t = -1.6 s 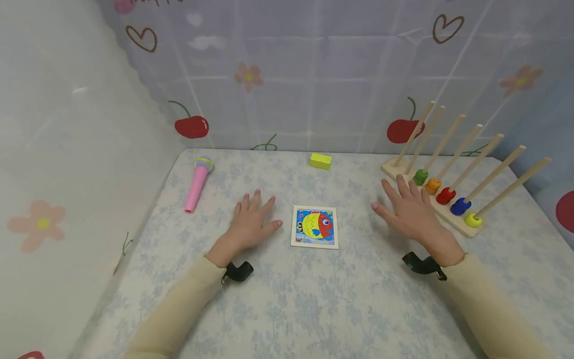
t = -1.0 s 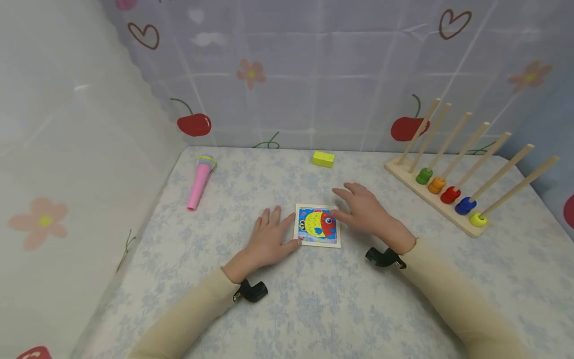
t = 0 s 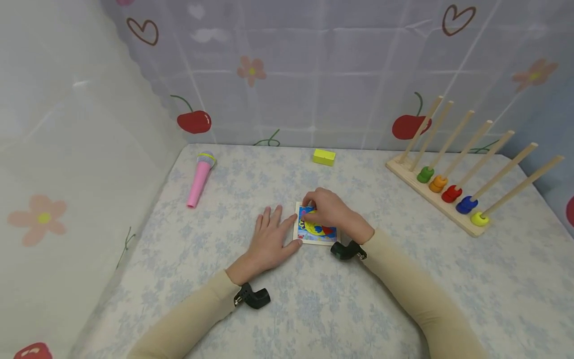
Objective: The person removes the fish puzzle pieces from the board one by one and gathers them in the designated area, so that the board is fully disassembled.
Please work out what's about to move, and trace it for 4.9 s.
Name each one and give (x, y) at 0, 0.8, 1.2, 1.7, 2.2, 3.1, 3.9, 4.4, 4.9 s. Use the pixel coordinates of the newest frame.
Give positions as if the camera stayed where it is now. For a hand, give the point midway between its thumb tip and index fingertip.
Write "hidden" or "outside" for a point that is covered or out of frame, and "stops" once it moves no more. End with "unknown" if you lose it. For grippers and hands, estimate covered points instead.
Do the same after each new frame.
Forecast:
blue corner puzzle piece: (305, 210) (306, 211) (306, 211) (305, 210) (306, 209) (357, 205) (364, 211) stops
right hand: (306, 213) (307, 214) (307, 213) (305, 212) (305, 211) (359, 203) (365, 210) stops

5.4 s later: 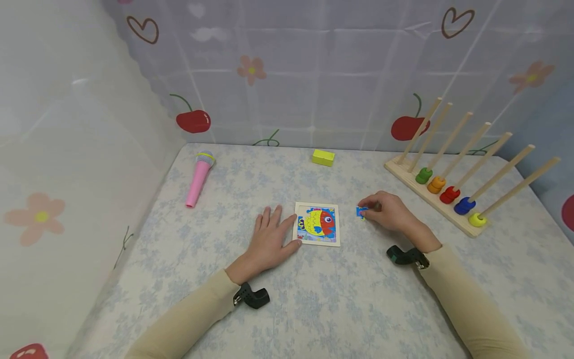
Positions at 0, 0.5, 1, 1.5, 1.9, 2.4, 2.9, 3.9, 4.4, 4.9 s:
yellow and blue fish-back puzzle piece: (317, 212) (317, 212) (317, 212) (317, 212) (316, 212) (316, 212) (316, 210) (315, 211) (315, 210) (348, 198)
right hand: (364, 210) (357, 200) (321, 200) (318, 207) (317, 212) (318, 214) (318, 212) (317, 213) (319, 209) (352, 196)

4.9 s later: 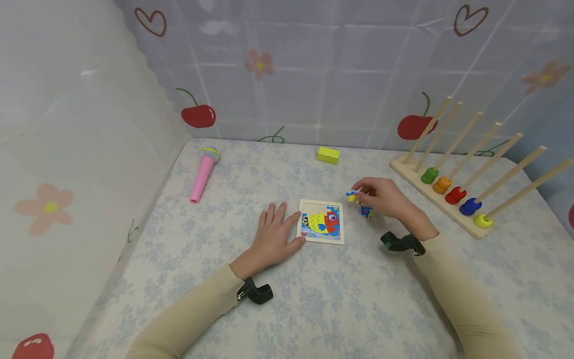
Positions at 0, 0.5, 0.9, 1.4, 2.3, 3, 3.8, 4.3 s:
yellow and blue fish-back puzzle piece: (352, 196) (383, 204) (384, 207) (380, 210) stops
right hand: (357, 194) (387, 202) (387, 204) (384, 207) (382, 210) stops

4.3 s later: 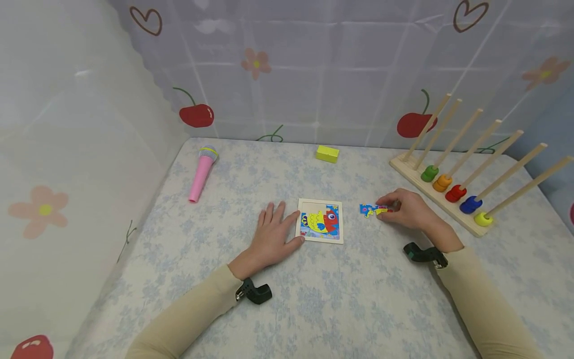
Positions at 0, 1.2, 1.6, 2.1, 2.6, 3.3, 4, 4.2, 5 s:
red and blue fish-eye puzzle piece: (332, 211) (332, 211) (332, 211) (333, 210) (333, 210) (333, 209) (332, 208) (331, 208) (356, 199)
right hand: (380, 211) (340, 196) (337, 200) (333, 211) (333, 212) (333, 211) (331, 211) (331, 209) (358, 198)

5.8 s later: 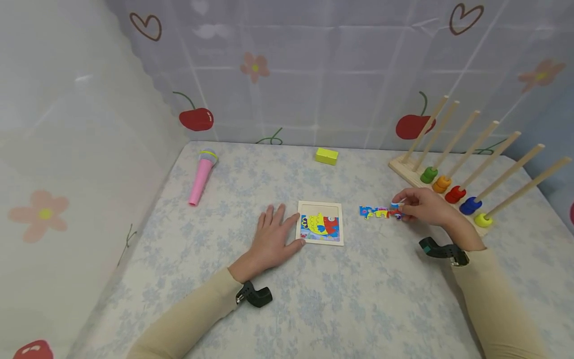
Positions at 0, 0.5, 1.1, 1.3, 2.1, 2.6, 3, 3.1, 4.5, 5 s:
right hand: (398, 207) (399, 210) (399, 211) (399, 211) (399, 211) (400, 210) (396, 205) (391, 203) (308, 223) (308, 224)

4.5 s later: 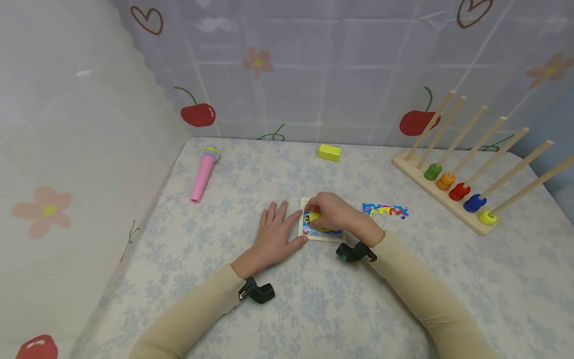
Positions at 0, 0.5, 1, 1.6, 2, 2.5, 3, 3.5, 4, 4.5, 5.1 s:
yellow and black fish-tail puzzle piece: (309, 217) (309, 217) (308, 216) (311, 214) (311, 214) (326, 208) (376, 211) (374, 221) stops
right hand: (311, 219) (311, 220) (309, 214) (314, 214) (315, 214) (330, 207) (375, 207) (378, 219) (375, 219) (375, 220) (376, 226)

